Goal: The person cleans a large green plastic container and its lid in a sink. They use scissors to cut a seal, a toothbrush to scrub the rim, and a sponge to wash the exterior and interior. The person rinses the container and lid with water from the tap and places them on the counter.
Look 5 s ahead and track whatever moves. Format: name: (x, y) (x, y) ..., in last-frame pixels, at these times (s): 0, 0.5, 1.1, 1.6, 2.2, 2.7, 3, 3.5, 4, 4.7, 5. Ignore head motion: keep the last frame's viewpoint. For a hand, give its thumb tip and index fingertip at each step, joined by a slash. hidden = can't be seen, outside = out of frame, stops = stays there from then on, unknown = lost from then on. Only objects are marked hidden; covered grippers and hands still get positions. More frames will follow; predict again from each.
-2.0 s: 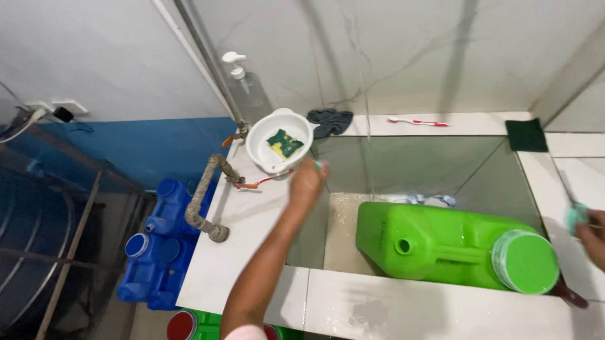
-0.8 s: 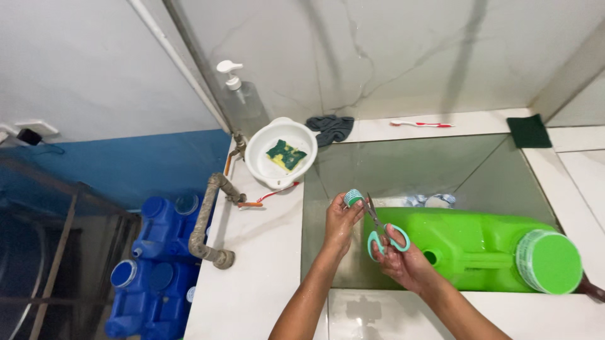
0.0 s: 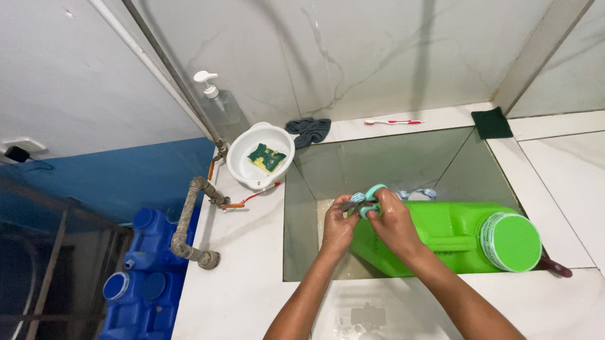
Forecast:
large green plastic container: (440, 238) (440, 238) (440, 238) (379, 238) (368, 240) (363, 235) (370, 240) stops
large green lid: (514, 243) (514, 243) (514, 243) (514, 243) (378, 250) (378, 250) (374, 253) (335, 216) (346, 212) (358, 211) (348, 214)
small green cap: (357, 199) (360, 202) (304, 224) (264, 240) stops
teal-handled scissors: (370, 201) (389, 179) (475, 172) (431, 214) (346, 220) (426, 230) (384, 228) (362, 189) (369, 232) (376, 232) (383, 194)
large white and blue plastic seal: (487, 239) (487, 239) (487, 239) (487, 239) (402, 260) (399, 245) (369, 229) (323, 200) (329, 193) (342, 192) (340, 196)
small white and blue plastic seal: (357, 197) (375, 190) hidden hidden hidden hidden hidden hidden hidden hidden hidden
left hand: (363, 211)/(358, 200) (367, 211)/(357, 204) (300, 210)/(291, 206) (367, 219)/(367, 207) (377, 266)/(355, 245) (374, 245)/(353, 235) (371, 246)/(350, 242) (335, 212)/(328, 204) (338, 205)/(334, 196) (352, 204)/(347, 192) (354, 211)/(346, 198)
right hand: (369, 211)/(374, 197) (384, 187)/(387, 178) (475, 178)/(487, 173) (429, 225)/(438, 213) (339, 217)/(340, 221) (423, 227)/(414, 215) (376, 227)/(377, 217) (352, 197)/(350, 194) (377, 223)/(370, 249) (384, 225)/(375, 249) (374, 205)/(376, 202)

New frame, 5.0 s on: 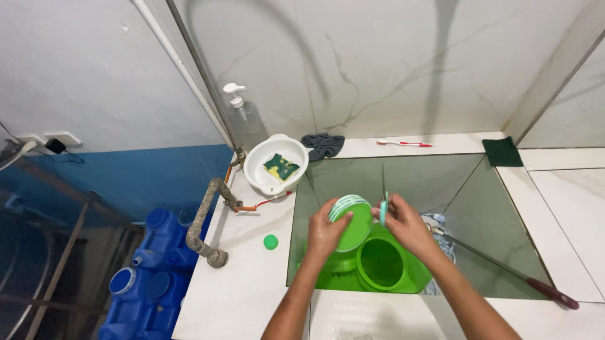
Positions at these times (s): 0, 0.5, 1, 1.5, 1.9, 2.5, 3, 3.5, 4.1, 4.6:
large green lid: (350, 223) (347, 231) (346, 206) (297, 187) (237, 200) (292, 207) (340, 197) (346, 192) (333, 204) (282, 233)
teal-handled scissors: (384, 202) (349, 207) (401, 153) (347, 198) (267, 231) stops
yellow and green sponge: (281, 167) (281, 167) (281, 167) (281, 167) (281, 167) (282, 163) (351, 168) (367, 167) (329, 182) (269, 155)
large white and blue plastic seal: (344, 203) (341, 203) (380, 180) hidden hidden hidden hidden hidden hidden hidden
left hand: (356, 217)/(349, 205) (348, 214)/(343, 202) (336, 221)/(329, 212) (285, 200)/(278, 197) (230, 203)/(222, 199) (283, 211)/(277, 189) (330, 197)/(329, 175) (311, 176)/(325, 176) (308, 183)/(329, 181) (251, 214)/(281, 213)
right hand: (375, 212)/(377, 210) (359, 212)/(358, 199) (400, 162)/(405, 157) (353, 202)/(352, 189) (280, 221)/(282, 223) (281, 173)/(280, 153) (343, 177)/(348, 169) (358, 164)/(357, 172) (329, 194)/(328, 187) (271, 162)/(271, 154)

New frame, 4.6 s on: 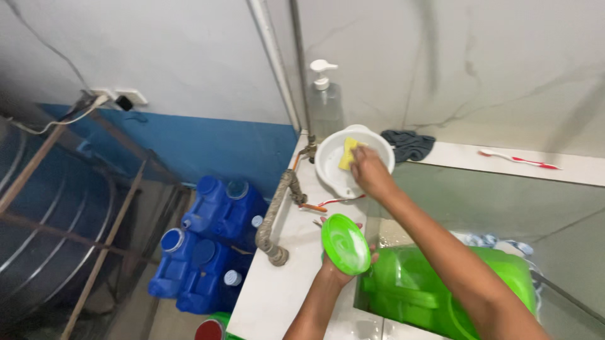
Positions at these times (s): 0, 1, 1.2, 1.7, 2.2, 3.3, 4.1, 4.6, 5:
large green plastic container: (440, 291) (440, 291) (440, 291) (440, 291) (440, 291) (440, 291) (475, 268) (488, 261) (493, 256)
large green lid: (345, 244) (419, 247) (443, 249) (435, 208) (462, 190) (332, 238) (331, 245) stops
red and white toothbrush: (338, 200) (470, 234) (480, 229) (494, 231) (513, 239) (518, 274) (578, 251) (569, 215) (546, 248)
left hand: (321, 222)/(355, 228) (412, 245)/(415, 229) (425, 240)/(429, 219) (411, 203)/(417, 194) (440, 193)/(444, 182) (352, 259)/(349, 237) (480, 253)/(455, 240) (517, 247)/(491, 242) (509, 243)/(493, 230)
right hand: (353, 164)/(354, 154) (503, 256)/(487, 235) (516, 258)/(500, 237) (500, 258)/(497, 245) (508, 265)/(510, 252) (542, 297)/(532, 276) (585, 287)/(578, 257) (555, 247)/(570, 219) (566, 296)/(561, 255)

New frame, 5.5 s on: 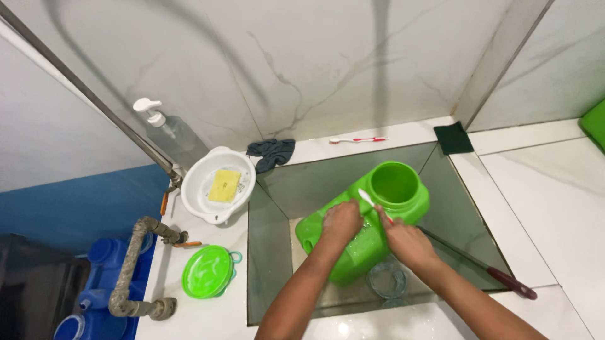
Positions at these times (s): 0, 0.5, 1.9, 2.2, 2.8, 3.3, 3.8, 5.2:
large green plastic container: (364, 224) (357, 227) (380, 240) (369, 242) (353, 246) (363, 235) (336, 250) (314, 244)
yellow and green sponge: (224, 186) (224, 186) (224, 186) (224, 186) (224, 186) (224, 186) (224, 186) (320, 197)
red and white toothbrush: (375, 207) (403, 215) (424, 198) (398, 214) (369, 216) (401, 182) (290, 219) (217, 242)
left hand: (354, 217)/(349, 211) (350, 208)/(348, 206) (394, 236)/(395, 233) (355, 242)/(356, 234) (322, 245)/(320, 234) (337, 222)/(331, 218) (302, 237)/(297, 237) (276, 239)/(269, 252)
right hand: (401, 238)/(386, 207) (427, 247)/(411, 216) (433, 210)/(434, 211) (417, 208)/(418, 207) (399, 213)/(401, 214) (413, 212)/(409, 195) (316, 235)/(303, 218) (324, 208)/(323, 193)

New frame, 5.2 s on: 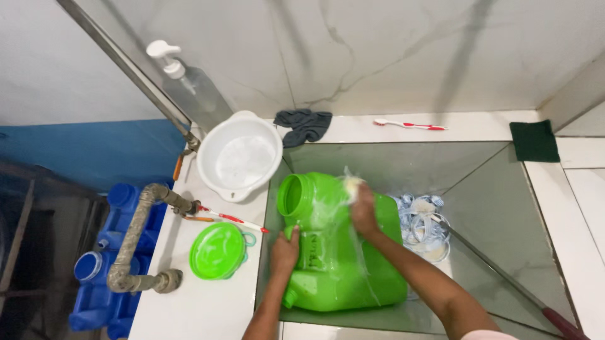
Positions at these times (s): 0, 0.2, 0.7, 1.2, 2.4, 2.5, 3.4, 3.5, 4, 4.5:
large green plastic container: (340, 246) (342, 244) (348, 247) (348, 243) (351, 225) (355, 227) (345, 234) (345, 241) (384, 244) (412, 249)
yellow and green sponge: (353, 187) (351, 228) (370, 188) (397, 238) (350, 282) (333, 275) (338, 202) (370, 187) (365, 163) (404, 201)
left hand: (296, 228)/(286, 238) (295, 227)/(283, 235) (298, 229)/(282, 238) (301, 225)/(287, 235) (318, 199)/(303, 200) (320, 199)/(306, 200) (298, 212)/(284, 218) (297, 217)/(281, 221) (339, 228)/(333, 230) (388, 221)/(383, 220)
right hand: (355, 201)/(357, 184) (364, 227)/(366, 212) (365, 197)/(365, 197) (384, 246)/(386, 231) (353, 297)/(339, 295) (342, 292)/(334, 288) (349, 221)/(343, 209) (372, 198)/(372, 196) (378, 170)/(373, 162) (432, 205)/(418, 204)

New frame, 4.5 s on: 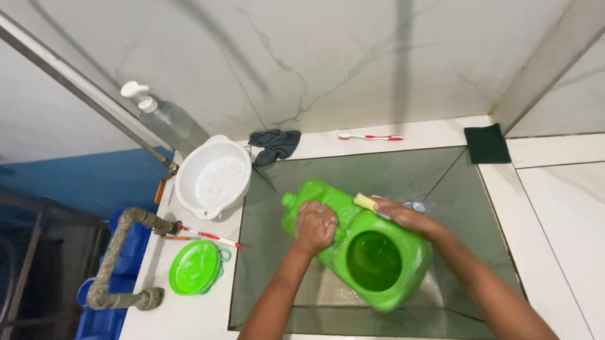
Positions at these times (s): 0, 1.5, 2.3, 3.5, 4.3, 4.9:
large green plastic container: (357, 244) (330, 236) (332, 241) (345, 235) (348, 239) (362, 242)
yellow and green sponge: (366, 202) (335, 215) (395, 225) (322, 269) (364, 216) (417, 176)
left hand: (335, 219)/(332, 219) (290, 199)/(281, 186) (280, 208)/(271, 199) (305, 193)/(293, 179) (306, 203)/(289, 195) (360, 221)/(335, 220)
right hand: (390, 205)/(380, 205) (336, 230)/(341, 214) (383, 228)/(383, 226) (315, 290)/(324, 259) (358, 235)/(363, 210) (421, 190)/(422, 180)

